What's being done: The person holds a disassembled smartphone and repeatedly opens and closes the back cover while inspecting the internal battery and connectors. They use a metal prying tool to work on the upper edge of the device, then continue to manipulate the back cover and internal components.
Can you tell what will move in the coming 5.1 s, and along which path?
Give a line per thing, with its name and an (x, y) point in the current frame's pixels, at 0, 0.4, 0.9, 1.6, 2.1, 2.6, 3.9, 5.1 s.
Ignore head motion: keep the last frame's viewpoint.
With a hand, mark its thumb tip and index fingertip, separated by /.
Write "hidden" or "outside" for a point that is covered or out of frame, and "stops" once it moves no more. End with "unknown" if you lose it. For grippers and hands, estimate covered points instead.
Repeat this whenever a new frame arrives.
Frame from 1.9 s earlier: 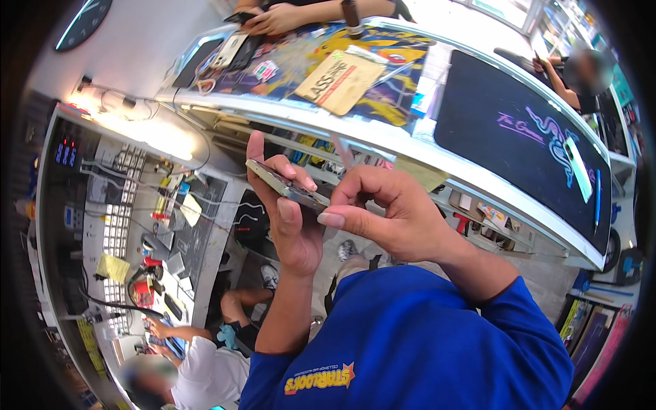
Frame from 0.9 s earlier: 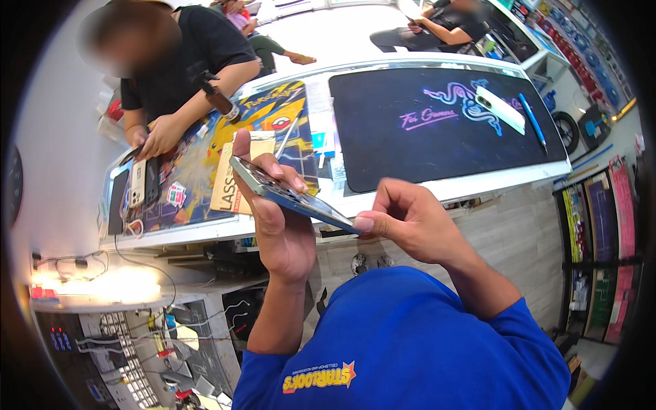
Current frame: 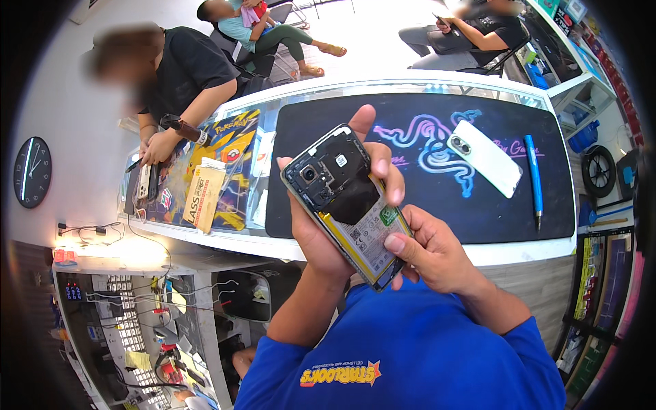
smartphone with exposed battery: (346, 205) (416, 149) (377, 141) (329, 159) (331, 155) (326, 164) (333, 159) (335, 170)
left hand: (272, 160)/(362, 107) (379, 177)/(390, 140) (332, 145)/(312, 102) (257, 116)/(342, 75) (259, 124)/(305, 84) (274, 103)/(317, 83) (284, 95)/(338, 75) (291, 114)/(337, 90)
right hand: (388, 237)/(386, 238) (448, 195)/(440, 190) (411, 185)/(410, 179) (374, 190)/(364, 189) (402, 160)/(373, 170) (366, 230)/(359, 213) (361, 238)/(352, 218) (374, 231)/(374, 187)

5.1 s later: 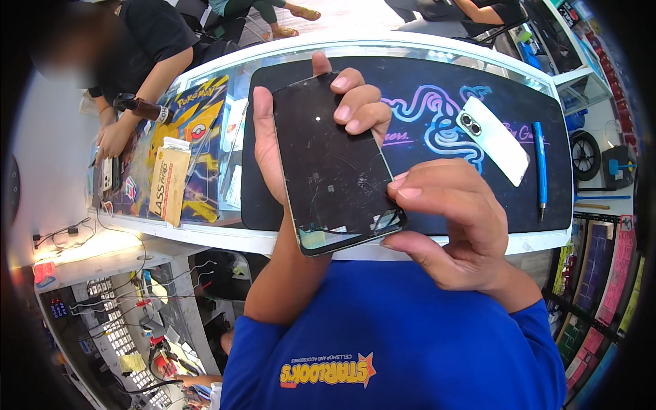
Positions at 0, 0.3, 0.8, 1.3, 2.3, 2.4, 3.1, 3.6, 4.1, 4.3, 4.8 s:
smartphone with exposed battery: (333, 164) (342, 167) (341, 167) (332, 159) (348, 125) (347, 125) (339, 126) (331, 140) (323, 140) (361, 181) (397, 203)
left hand: (266, 83)/(332, 50) (271, 85)/(333, 50) (269, 87)/(332, 53) (208, 68)/(285, 53) (298, 92)/(246, 59) (297, 95)/(249, 59) (291, 102)/(262, 49) (256, 107)/(279, 46) (316, 136)/(283, 57) (193, 212)/(323, 129) (393, 191)/(400, 159)
right hand: (384, 242)/(394, 196) (382, 248)/(399, 193) (384, 245)/(400, 196) (385, 230)/(376, 184) (416, 210)/(394, 169) (416, 212)/(393, 172) (411, 210)/(385, 179) (405, 215)/(372, 183) (405, 180)/(385, 160) (427, 157)/(399, 144) (425, 163)/(417, 121)

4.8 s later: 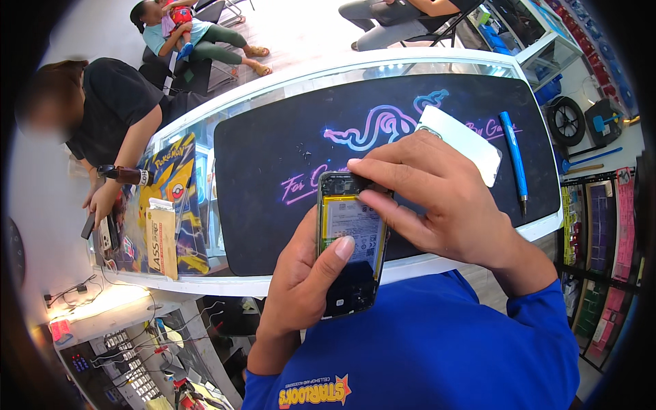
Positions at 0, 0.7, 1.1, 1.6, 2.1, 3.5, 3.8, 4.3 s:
smartphone with exposed battery: (352, 244) (358, 257) (358, 254) (356, 259) (356, 259) (358, 260) (358, 256) (354, 249)
left hand: (344, 234)/(354, 196) (355, 256)/(356, 205) (354, 260)/(351, 204) (357, 262)/(349, 204) (354, 259)/(352, 208) (355, 255)/(354, 208) (356, 251)/(355, 205) (343, 257)/(356, 212)
right hand: (374, 199)/(353, 164) (366, 204)/(353, 179) (361, 211)/(342, 179) (360, 214)/(340, 184) (355, 211)/(339, 186) (352, 207)/(340, 189) (354, 206)/(344, 187) (353, 207)/(328, 183)

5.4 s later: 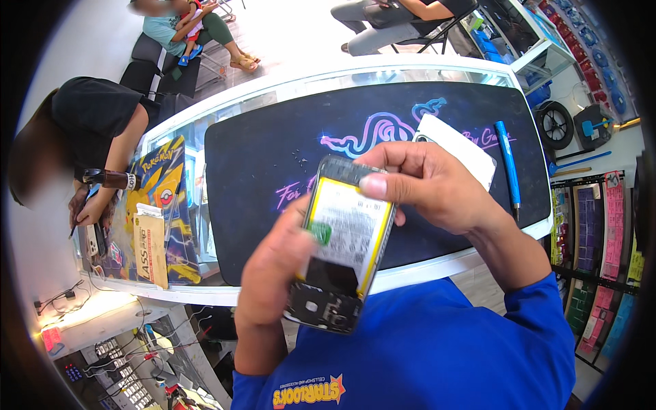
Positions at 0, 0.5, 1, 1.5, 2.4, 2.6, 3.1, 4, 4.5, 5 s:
smartphone with exposed battery: (341, 244) (271, 202) (253, 247) (253, 242) (252, 255) (259, 249) (267, 241) (273, 235) (270, 237) (260, 240)
left hand: (294, 229)/(324, 193) (292, 247)/(273, 204) (154, 215)/(207, 137) (158, 202)/(186, 139) (178, 181)/(211, 140) (174, 177)/(221, 131) (188, 159)/(241, 121) (196, 155)/(267, 109) (189, 157)/(260, 113) (177, 182)/(242, 112)
right hand: (366, 186)/(350, 184) (364, 216)/(334, 206) (349, 254)/(325, 258) (335, 272)/(322, 245) (324, 312)/(306, 306) (323, 310)/(310, 302) (325, 301)/(315, 291) (322, 303)/(319, 297) (319, 304)/(322, 297) (326, 321)/(322, 315)

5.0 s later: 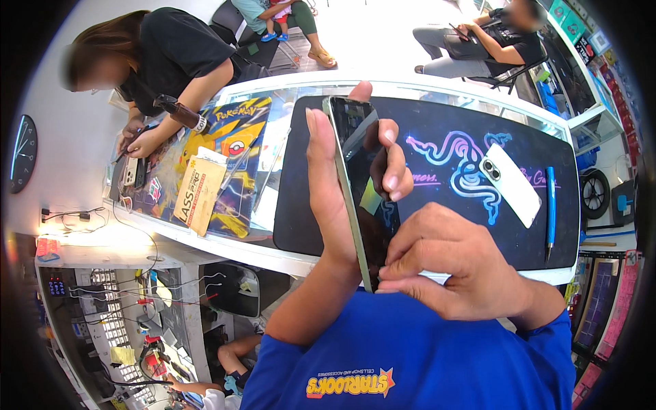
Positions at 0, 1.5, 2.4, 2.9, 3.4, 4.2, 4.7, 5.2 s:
smartphone with exposed battery: (361, 193) (362, 189) (355, 192) (363, 198) (372, 197) (372, 180) (386, 182) (463, 205)
left hand: (292, 120)/(367, 85) (297, 108)/(372, 83) (292, 124)/(354, 96) (304, 120)/(383, 92) (305, 115)/(381, 86) (296, 113)/(392, 71) (307, 142)/(409, 106) (467, 194)/(433, 117)
right hand: (389, 290)/(392, 280) (390, 276)/(392, 268) (387, 275)/(384, 243) (386, 286)/(391, 235) (437, 234)/(407, 233) (419, 234)/(402, 236) (420, 234)/(405, 220) (467, 189)/(406, 208)

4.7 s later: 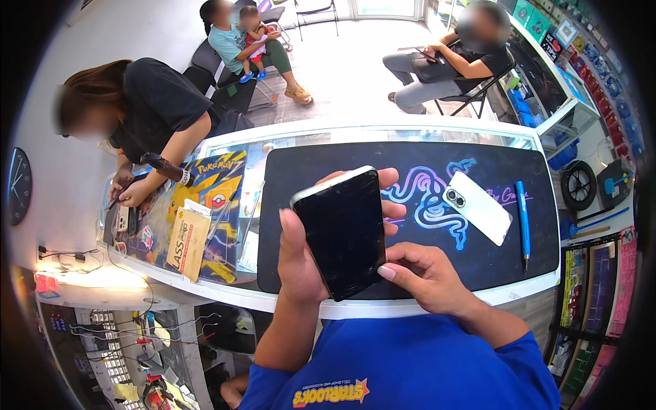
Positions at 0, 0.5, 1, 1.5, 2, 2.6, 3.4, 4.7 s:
smartphone with exposed battery: (343, 232) (422, 240) (388, 233) (386, 246) (388, 250) (385, 258) (398, 260) (397, 266)
left hand: (267, 212)/(355, 165) (420, 232)/(384, 166) (365, 218)/(366, 206) (376, 256)/(358, 195) (364, 229)/(375, 210) (367, 221)/(364, 217) (391, 250)/(391, 240) (387, 249)/(401, 230)
right hand: (383, 271)/(371, 259) (425, 225)/(369, 249) (433, 220)/(371, 238) (397, 255)/(386, 241) (397, 258)/(387, 245) (398, 266)/(383, 250) (415, 265)/(421, 244) (254, 212)/(247, 209)

